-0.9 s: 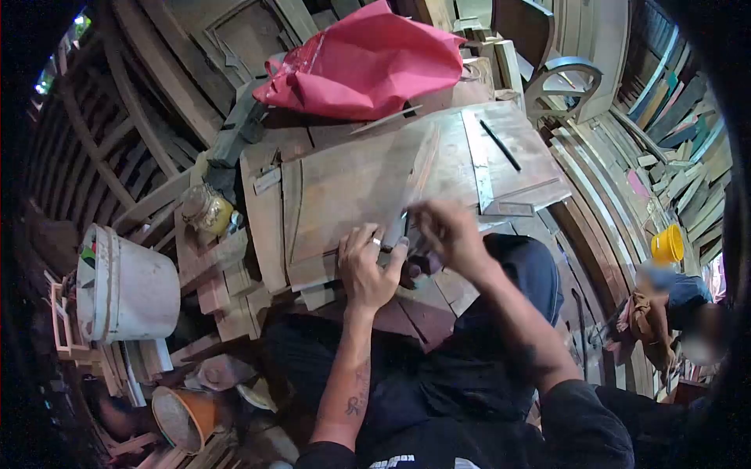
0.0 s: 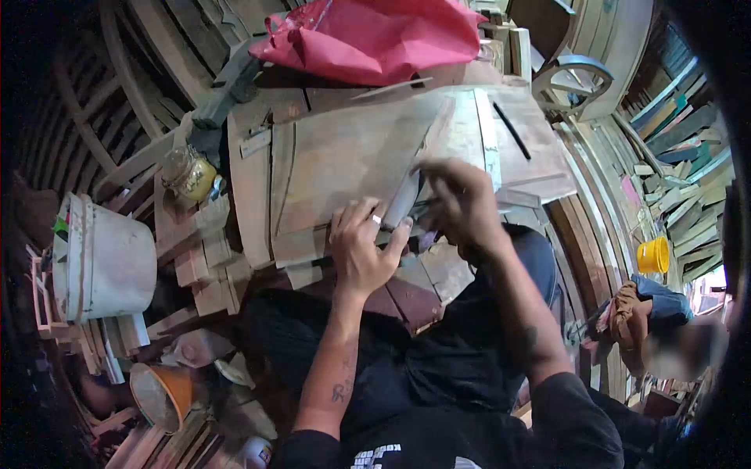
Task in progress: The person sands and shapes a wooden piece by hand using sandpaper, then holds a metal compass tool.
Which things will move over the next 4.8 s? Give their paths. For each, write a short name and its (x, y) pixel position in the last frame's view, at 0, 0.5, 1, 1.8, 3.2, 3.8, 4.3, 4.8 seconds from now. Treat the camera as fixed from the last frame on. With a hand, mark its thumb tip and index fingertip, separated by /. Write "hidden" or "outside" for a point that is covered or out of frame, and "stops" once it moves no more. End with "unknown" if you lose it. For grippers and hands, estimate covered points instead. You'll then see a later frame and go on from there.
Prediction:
curved metal compass-like tool: (422, 178) (406, 203) (423, 174) (422, 177) (416, 190) (420, 184) (472, 173) (491, 177)
left hand: (404, 219)/(386, 213) (407, 221)/(390, 206) (407, 224)/(389, 208) (402, 224)/(385, 211) (407, 221)/(386, 213) (407, 226)/(386, 216) (409, 220)/(390, 191) (402, 219)/(389, 196)
right hand: (433, 188)/(421, 175) (422, 203)/(411, 186) (432, 188)/(422, 170) (433, 182)/(423, 161) (431, 200)/(420, 182) (434, 199)/(421, 178) (474, 160)/(464, 156) (489, 161)/(473, 163)

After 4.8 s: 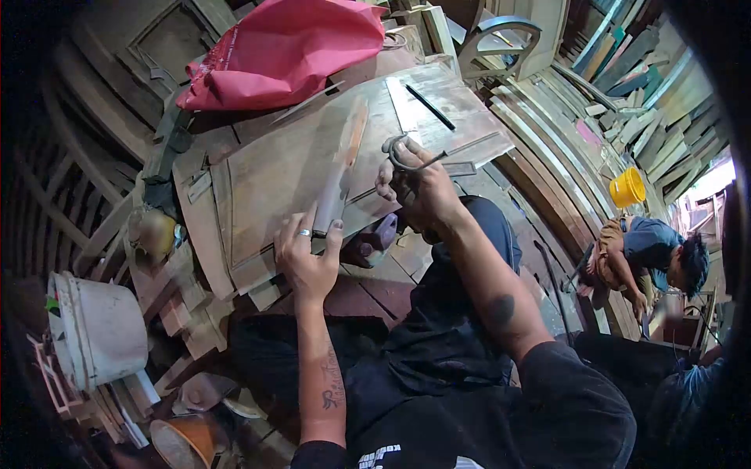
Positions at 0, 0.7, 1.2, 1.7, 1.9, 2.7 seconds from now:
right hand: (400, 143)/(386, 149) (395, 150)/(388, 125) (395, 150)/(390, 127) (394, 154)/(386, 129) (384, 157)/(377, 133) (382, 162)/(374, 140)

